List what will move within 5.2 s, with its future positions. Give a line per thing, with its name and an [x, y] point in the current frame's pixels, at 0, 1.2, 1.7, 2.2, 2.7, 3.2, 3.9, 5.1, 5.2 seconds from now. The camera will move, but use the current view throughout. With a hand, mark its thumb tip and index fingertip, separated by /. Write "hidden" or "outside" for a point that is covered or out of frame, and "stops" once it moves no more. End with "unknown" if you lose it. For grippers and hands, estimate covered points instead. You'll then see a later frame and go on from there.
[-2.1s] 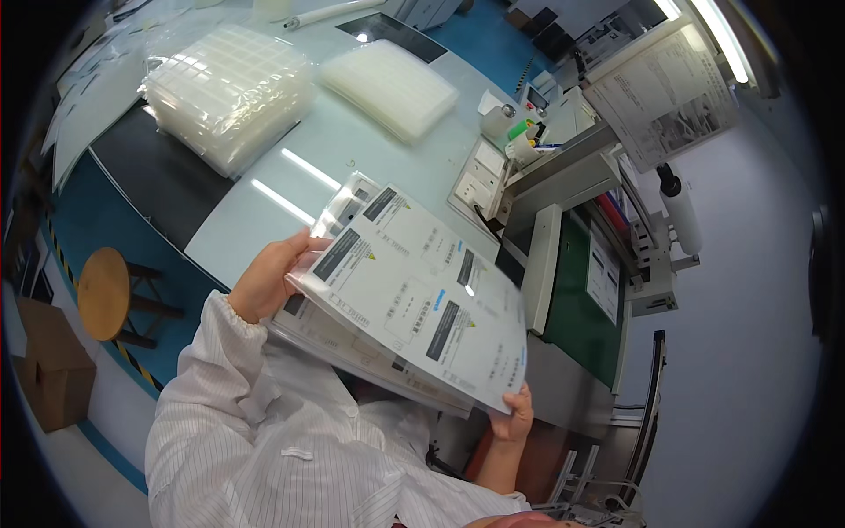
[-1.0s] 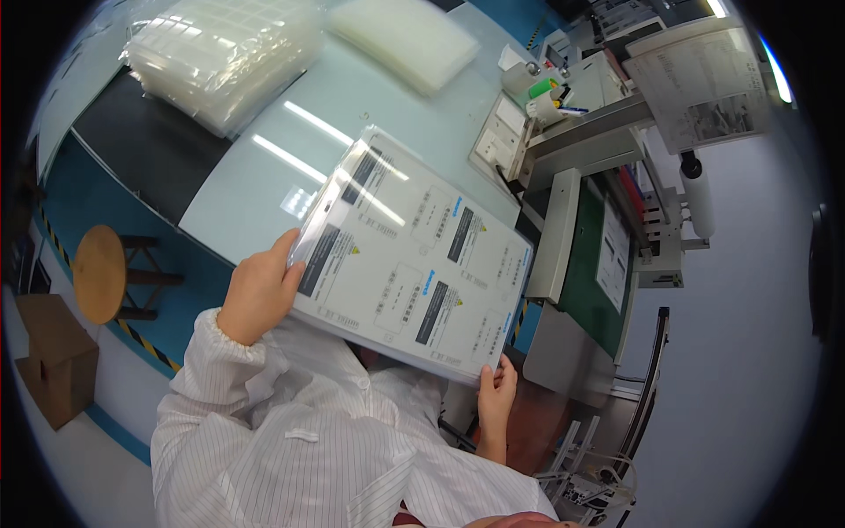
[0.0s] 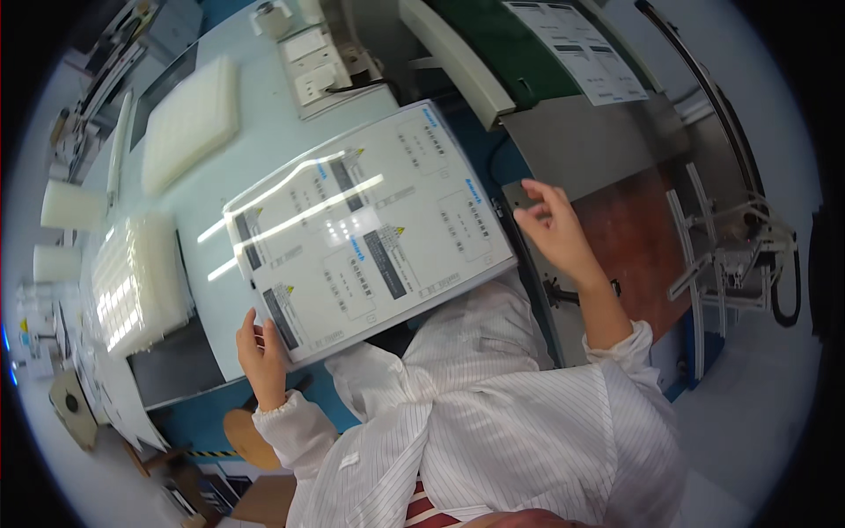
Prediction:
printed plastic label sheet: [581, 50] [635, 68] [412, 70] [332, 258] [341, 244] stops
printed plastic label sheet: hidden [528, 6] [528, 6] [528, 6] [528, 6] [528, 6] [528, 6] [590, 34] [566, 2]
left hand: [267, 323]/[255, 310] [263, 294]/[246, 292] [251, 308]/[249, 296] [262, 299]/[260, 288] [265, 295]/[251, 281] [270, 288]/[249, 276] stops
right hand: [522, 215]/[526, 181] [647, 94]/[648, 89] [680, 117]/[664, 78] [505, 235]/[498, 223] [504, 244]/[507, 209] [518, 217]/[523, 184] [614, 100]/[611, 110] [625, 37]/[621, 35] [637, 18]/[626, 6]

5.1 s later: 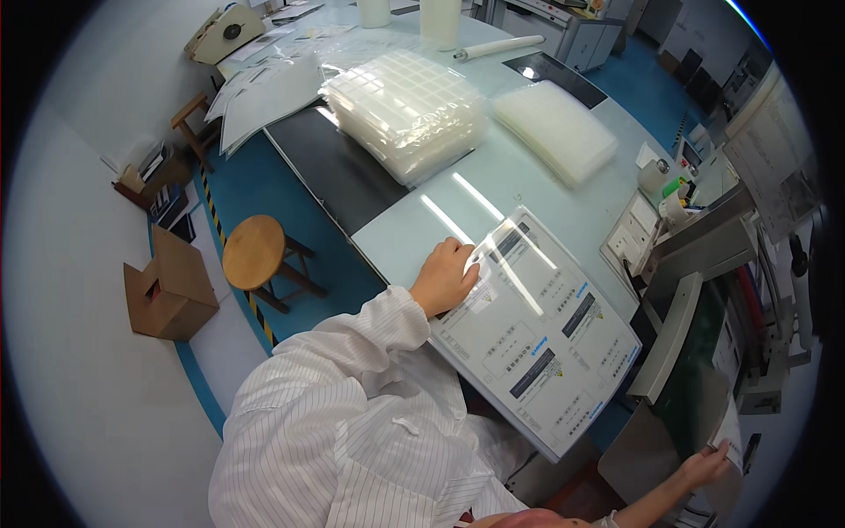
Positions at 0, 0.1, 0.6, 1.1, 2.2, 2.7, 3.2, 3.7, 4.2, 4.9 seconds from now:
printed plastic label sheet: [720, 420] [737, 395] [592, 297] [533, 333] stops
printed plastic label sheet: [725, 354] [725, 354] [725, 354] [725, 354] [725, 354] [725, 354] [725, 354] [709, 406] [729, 353] [514, 354]
left hand: [476, 268]/[473, 250] [476, 268]/[474, 250] [456, 241]/[473, 245] [456, 281]/[462, 271] [464, 266]/[456, 246] [465, 263]/[453, 241] [467, 272]/[460, 249] [480, 279]/[470, 256] [480, 275]/[473, 252] [444, 231]/[466, 243]
right hand: [728, 443]/[728, 440] [745, 442]/[750, 431] [666, 446]/[678, 420] [571, 442]/[578, 436] [645, 445]/[650, 440] [675, 464]/[665, 459] [674, 466]/[657, 463] [694, 458]/[692, 456] [767, 442]/[770, 435] [587, 458]/[585, 463]

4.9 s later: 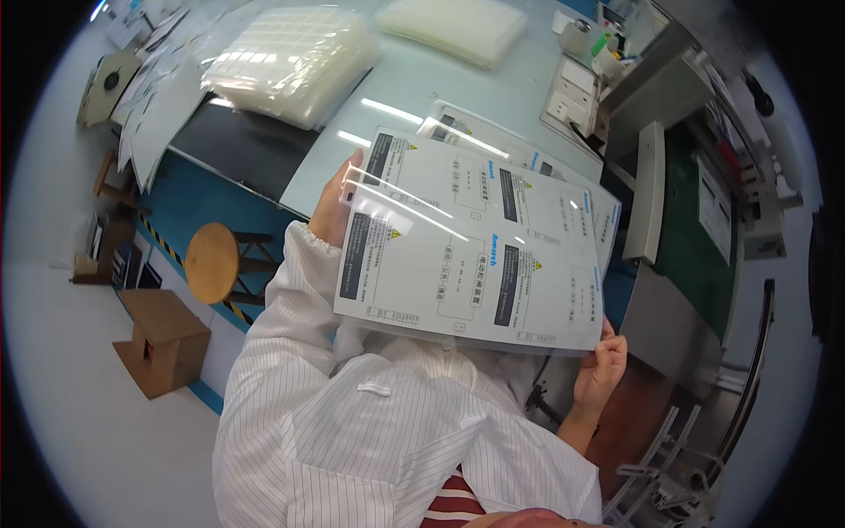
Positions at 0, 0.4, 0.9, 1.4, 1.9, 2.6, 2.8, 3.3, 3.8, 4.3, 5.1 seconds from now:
printed plastic label sheet: [475, 251] [515, 225] [510, 223] [507, 225] [507, 225] [507, 225] [507, 225] [507, 225] hidden hidden hidden
printed plastic label sheet: [714, 209] [714, 209] [714, 209] [714, 209] [714, 209] [718, 279] [730, 281] [706, 153] [491, 229] [493, 223] [501, 224]
left hand: [356, 154]/[384, 157] [412, 140]/[421, 140] [411, 150]/[408, 126] [408, 149]/[401, 127] [404, 146]/[398, 125] [407, 148]/[402, 129] [409, 150]/[403, 130] [425, 145]/[428, 134] [410, 158]/[414, 164] [431, 145]/[421, 128] [411, 159]/[400, 144]
right hand: [602, 340]/[602, 346] [591, 340]/[590, 345] [572, 342]/[578, 346] [583, 337]/[598, 330] [685, 309]/[681, 306] [702, 324]/[699, 322] [734, 306]/[731, 304] [778, 355]/[802, 316] [597, 343]/[599, 347] [579, 336]/[579, 345] [570, 342]/[581, 345]

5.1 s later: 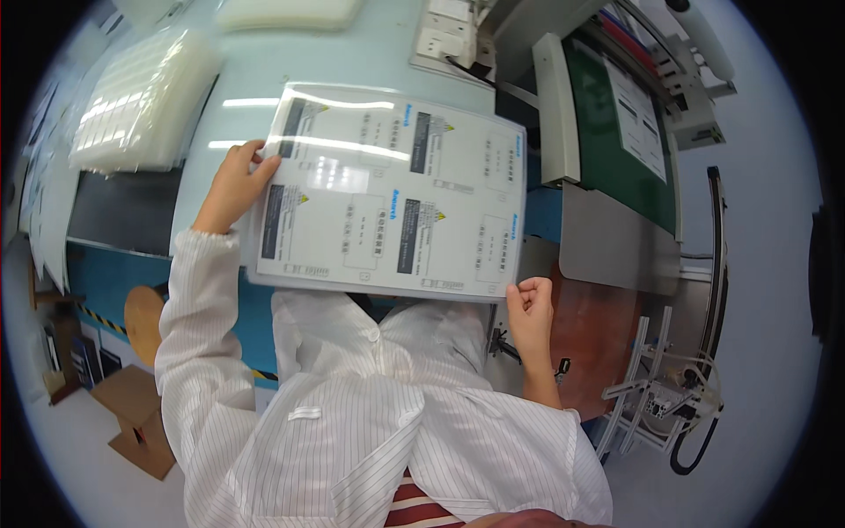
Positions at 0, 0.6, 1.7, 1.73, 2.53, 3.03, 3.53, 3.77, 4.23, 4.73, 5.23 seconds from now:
printed plastic label sheet: [636, 119] [636, 119] [644, 187] [643, 189] [625, 224] [624, 231] [403, 178] [397, 182] [392, 184] [390, 193] [390, 193]
left hand: [276, 158]/[264, 144] [282, 177]/[262, 154] unknown
right hand: [510, 288]/[523, 288] [525, 269]/[523, 255] [642, 240]/[634, 243] [641, 237]/[637, 242] [595, 243]/[623, 247] [587, 277]/[600, 253] [512, 296]/[487, 271] [509, 293]/[483, 272] [495, 292]/[485, 262] [474, 303]/[483, 267] [591, 237]/[612, 229]

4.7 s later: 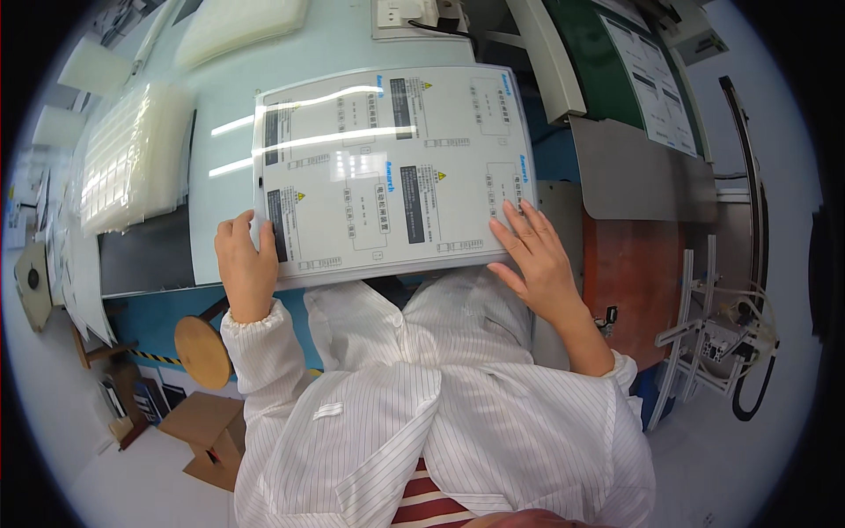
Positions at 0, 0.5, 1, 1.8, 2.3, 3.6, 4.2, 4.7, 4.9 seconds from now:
printed plastic label sheet: [650, 86] [650, 86] [666, 137] [647, 163] [394, 151] [398, 168] stops
printed plastic label sheet: hidden hidden [629, 32] [629, 32] [629, 32] [629, 32] [655, 103] [656, 123] [656, 136]
left hand: [265, 226]/[251, 210] [264, 195]/[249, 186] [257, 196]/[243, 189] [269, 192]/[252, 186] [235, 201]/[246, 186] [265, 206]/[253, 195] [261, 199]/[244, 193] stops
right hand: [498, 264]/[498, 224] [614, 171]/[634, 158] [645, 155]/[664, 154] [627, 225]/[636, 196] [525, 233]/[493, 212] [591, 160]/[606, 139] [643, 143]/[656, 139] [646, 141]/[662, 139] [639, 150]/[657, 151]

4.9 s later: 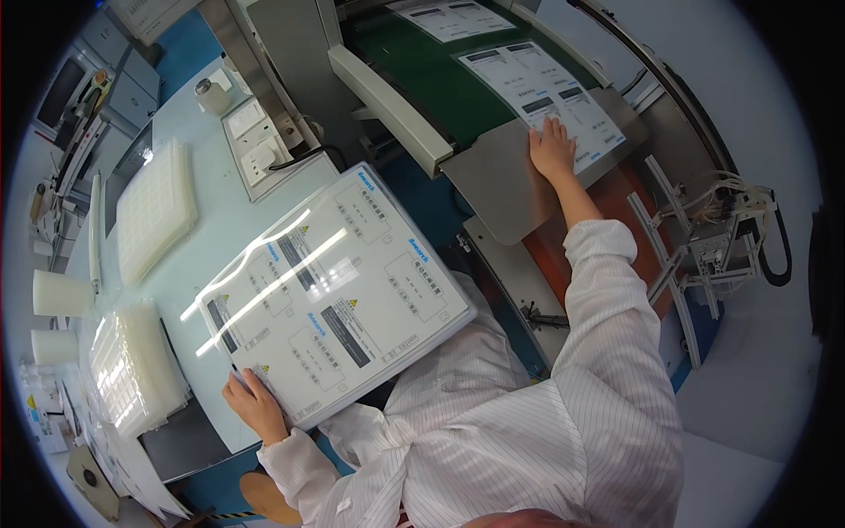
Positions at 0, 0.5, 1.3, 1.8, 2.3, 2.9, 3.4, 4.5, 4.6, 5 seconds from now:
printed plastic label sheet: [545, 103] [542, 140] [328, 283] [330, 281] [336, 292] stops
printed plastic label sheet: [452, 18] [452, 18] [452, 18] [452, 18] [452, 18] [452, 18] [524, 73] [541, 167] [530, 183] [274, 378]
left hand: [245, 372]/[232, 371] [248, 368]/[235, 368] [243, 391]/[242, 376] [256, 393]/[246, 384] [253, 392]/[243, 382] [249, 374]/[231, 372] [246, 375]/[230, 373] [252, 370]/[234, 368] [253, 370]/[233, 368] [228, 390]/[230, 373]
right hand: [534, 133]/[552, 119] [547, 233]/[547, 188] [444, 314]/[414, 323] [441, 327]/[410, 319] [456, 257]/[443, 233] [529, 126]/[540, 111] [532, 115]/[541, 101] [544, 222]/[537, 193] [546, 213]/[532, 191] [463, 344]/[446, 347]

